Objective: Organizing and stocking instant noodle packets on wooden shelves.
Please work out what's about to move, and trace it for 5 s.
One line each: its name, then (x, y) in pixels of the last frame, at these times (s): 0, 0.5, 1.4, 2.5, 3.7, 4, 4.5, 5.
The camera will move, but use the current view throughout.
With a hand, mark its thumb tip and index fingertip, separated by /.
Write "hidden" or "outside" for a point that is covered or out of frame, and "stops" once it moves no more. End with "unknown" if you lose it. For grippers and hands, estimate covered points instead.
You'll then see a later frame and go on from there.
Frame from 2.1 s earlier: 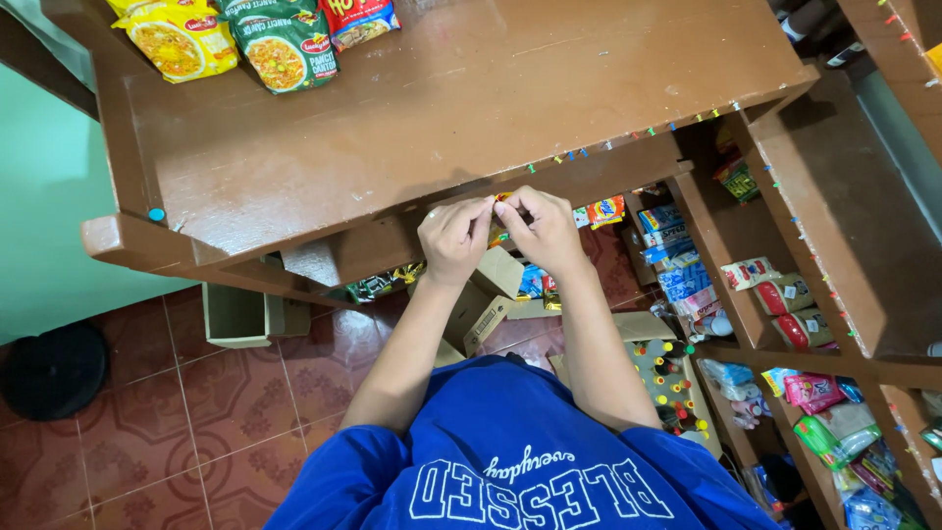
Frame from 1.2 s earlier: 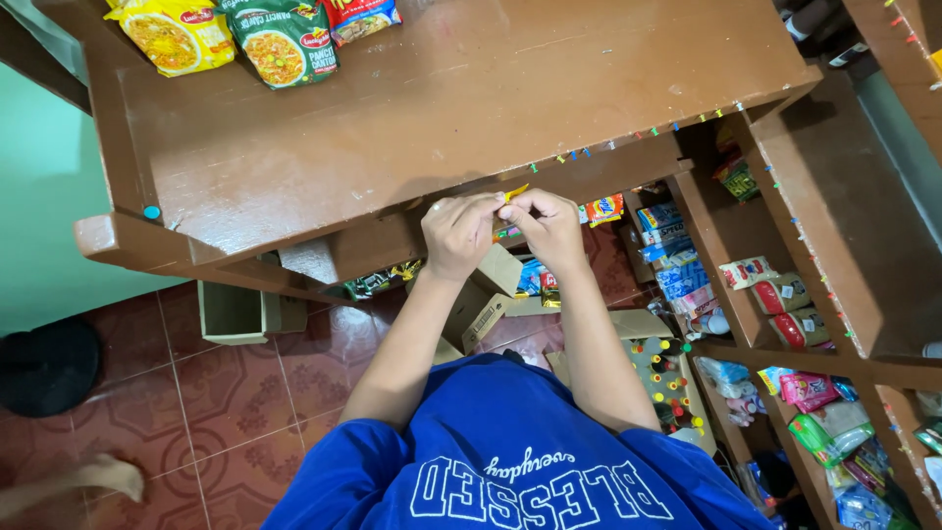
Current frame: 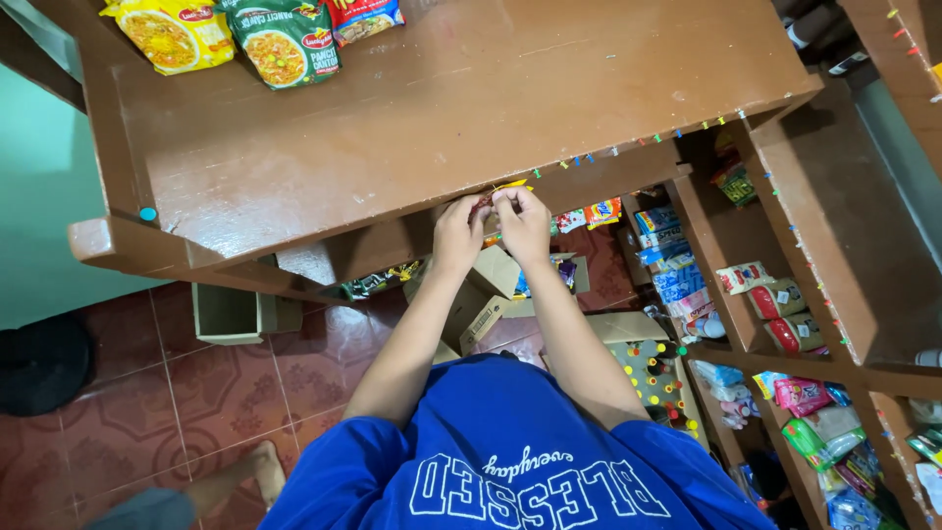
yellow and red Star margarine sachets: (497, 196) (491, 200) (487, 205) (530, 201) stops
left hand: (483, 208)/(483, 198) (477, 207)/(476, 205) (488, 217)/(473, 210) (490, 247)/(480, 233) (662, 468)/(662, 457) outside/(694, 522) outside outside
right hand: (498, 193)/(496, 198) (496, 191)/(495, 197) (497, 187)/(498, 194) (505, 233)/(509, 234) (696, 490)/(694, 490) outside outside outside

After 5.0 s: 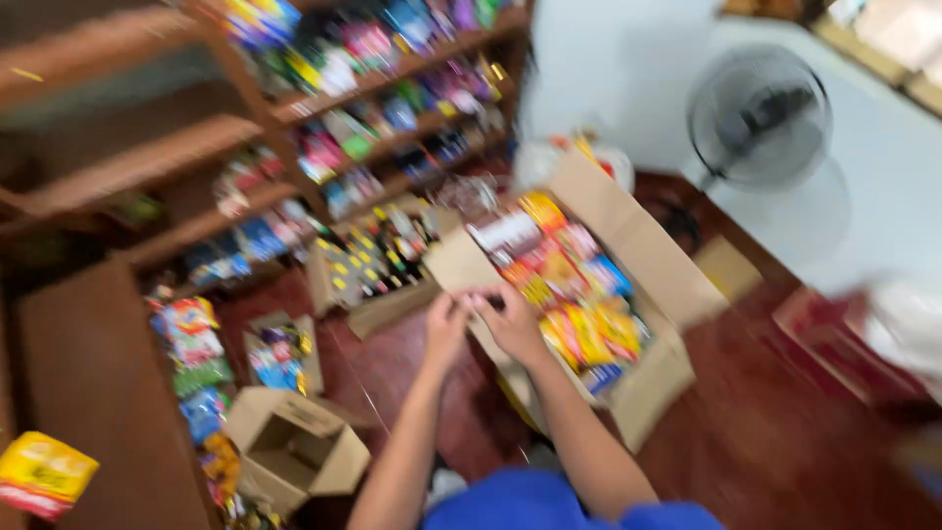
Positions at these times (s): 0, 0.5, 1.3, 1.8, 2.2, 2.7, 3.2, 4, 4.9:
yellow and red Star margarine sachets: (592, 333) (592, 333) (620, 321) (611, 299) (604, 297) (524, 307) (393, 341) (224, 374) (87, 408)
left hand: (468, 301)/(474, 297) (588, 316)/(579, 306) (602, 305)/(590, 293) (631, 291)/(621, 272) (604, 285)/(602, 275) (518, 301)/(520, 298) (360, 344)/(373, 329) (149, 385)/(157, 383) outside/(3, 435)
right hand: (477, 302)/(479, 297) (624, 295)/(620, 287) (629, 305)/(632, 295) (638, 274)/(635, 266) (623, 271)/(629, 262) (532, 273)/(537, 274) (381, 306)/(384, 314) (164, 348)/(176, 349) outside/(24, 392)

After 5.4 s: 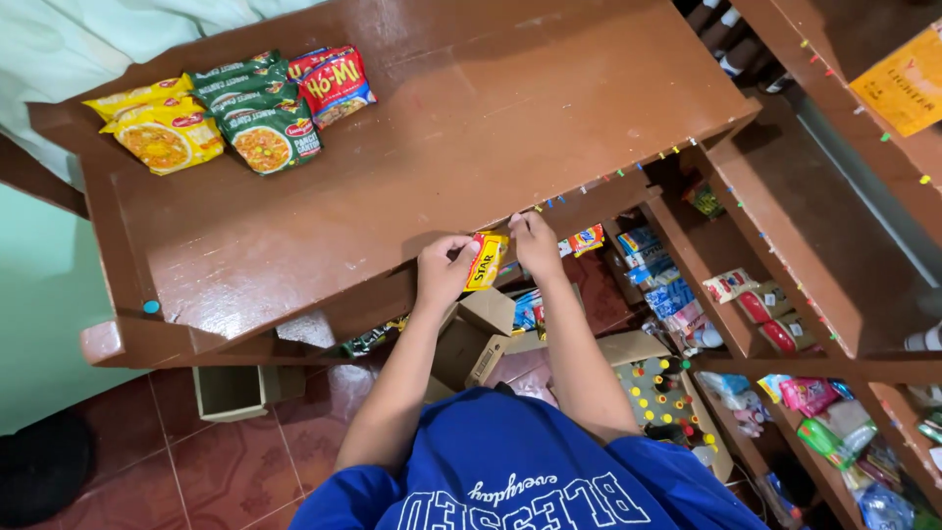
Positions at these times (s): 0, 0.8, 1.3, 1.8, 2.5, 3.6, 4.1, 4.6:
yellow and red Star margarine sachets: (486, 261) (500, 251) (501, 249) (508, 252) (501, 242) (508, 234) (514, 229) (515, 228)
left hand: (474, 244)/(475, 244) (498, 240)/(497, 230) (497, 243)/(496, 236) (499, 244)/(497, 238) stops
right hand: (516, 217)/(514, 227) (509, 241)/(510, 247) (510, 245)/(510, 251) (530, 228)/(528, 227) (516, 239)/(521, 240) (513, 245)/(520, 250) stops

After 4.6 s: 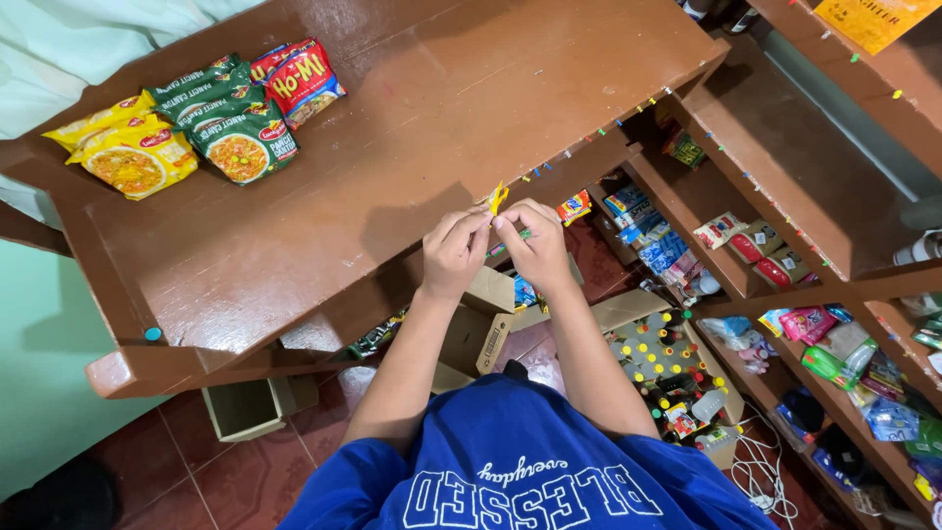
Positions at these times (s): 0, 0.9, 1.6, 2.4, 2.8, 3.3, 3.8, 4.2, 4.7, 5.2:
yellow and red Star margarine sachets: (496, 205) (497, 205) (506, 218) (504, 222) (500, 232) (484, 230) stops
left hand: (487, 218)/(486, 214) (486, 218)/(485, 216) (495, 221)/(496, 217) (492, 230)/(496, 220) (499, 245)/(494, 230) (487, 251)/(481, 233) (478, 252)/(492, 258) (476, 252)/(483, 248) (477, 253)/(489, 251) (478, 252)/(491, 255)
right hand: (495, 222)/(503, 226) (498, 221)/(502, 220) (501, 230)/(508, 229) (502, 232)/(504, 233) (507, 230)/(505, 233) (491, 218)/(486, 222) stops

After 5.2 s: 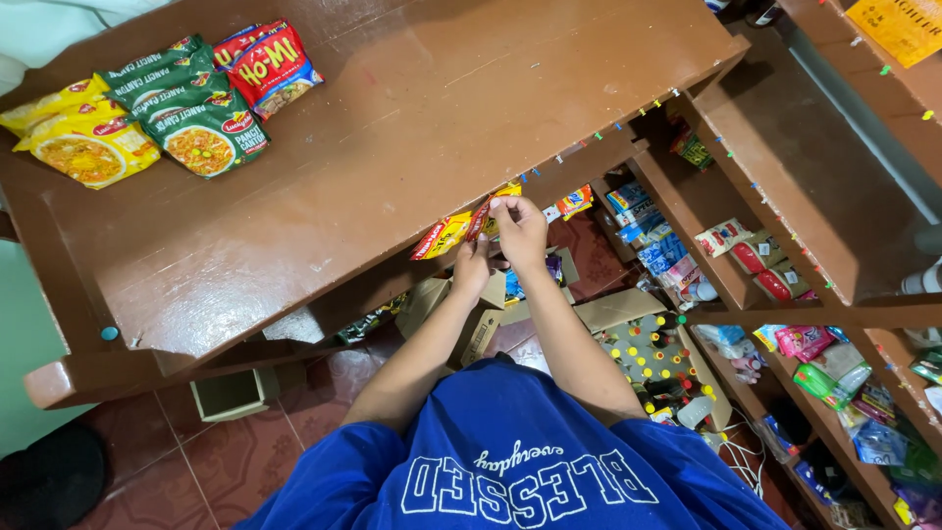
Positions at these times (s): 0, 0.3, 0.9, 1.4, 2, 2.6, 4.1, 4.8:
left hand: (482, 234)/(495, 237) (483, 233)/(496, 234) (486, 236)/(492, 238) (490, 235)/(499, 238) (493, 231)/(506, 241) (487, 231)/(498, 241) (501, 201)/(491, 182) (497, 210)/(488, 181)
right hand: (495, 201)/(493, 204) (496, 200)/(494, 204) (499, 201)/(496, 205) (502, 197)/(499, 202) (500, 200)/(498, 203) (500, 199)/(504, 205) (499, 207)/(494, 180) (492, 205)/(494, 182)

